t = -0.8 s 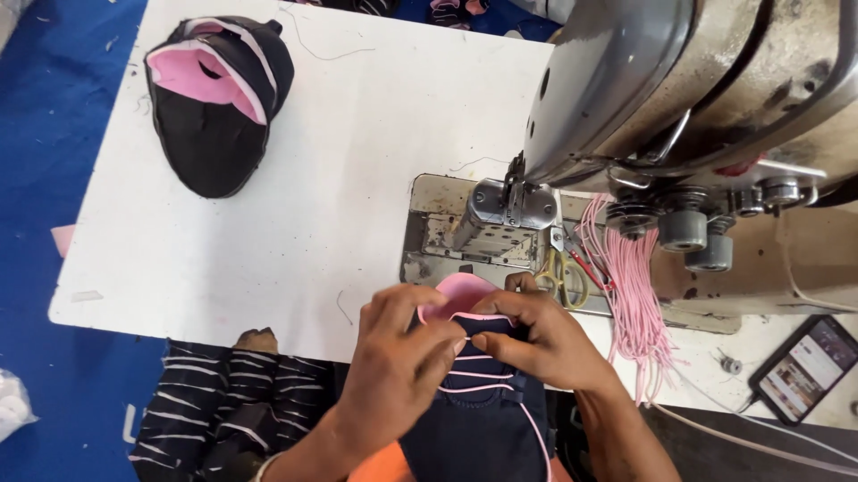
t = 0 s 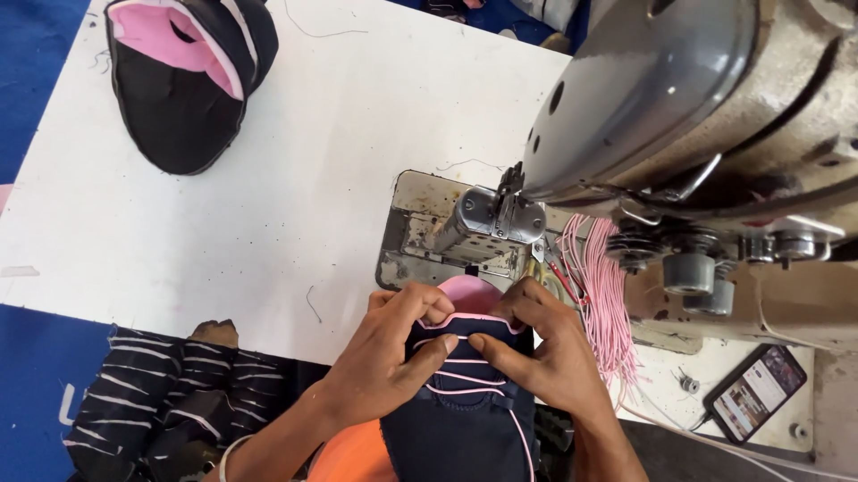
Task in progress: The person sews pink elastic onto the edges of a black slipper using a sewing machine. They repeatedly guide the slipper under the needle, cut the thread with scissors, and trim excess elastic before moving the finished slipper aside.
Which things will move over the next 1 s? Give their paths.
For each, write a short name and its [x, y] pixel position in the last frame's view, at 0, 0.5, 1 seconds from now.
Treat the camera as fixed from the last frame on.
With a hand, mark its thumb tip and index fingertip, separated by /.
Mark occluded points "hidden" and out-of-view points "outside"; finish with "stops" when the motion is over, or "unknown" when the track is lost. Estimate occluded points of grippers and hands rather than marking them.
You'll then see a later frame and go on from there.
black slipper upper with pink elastic laces: [463, 395] [508, 321] [527, 301]
left hand: [449, 341]/[443, 308] [478, 233]/[473, 207] [493, 204]/[497, 187]
right hand: [477, 346]/[494, 322] [509, 242]/[530, 208] [523, 206]/[520, 209]

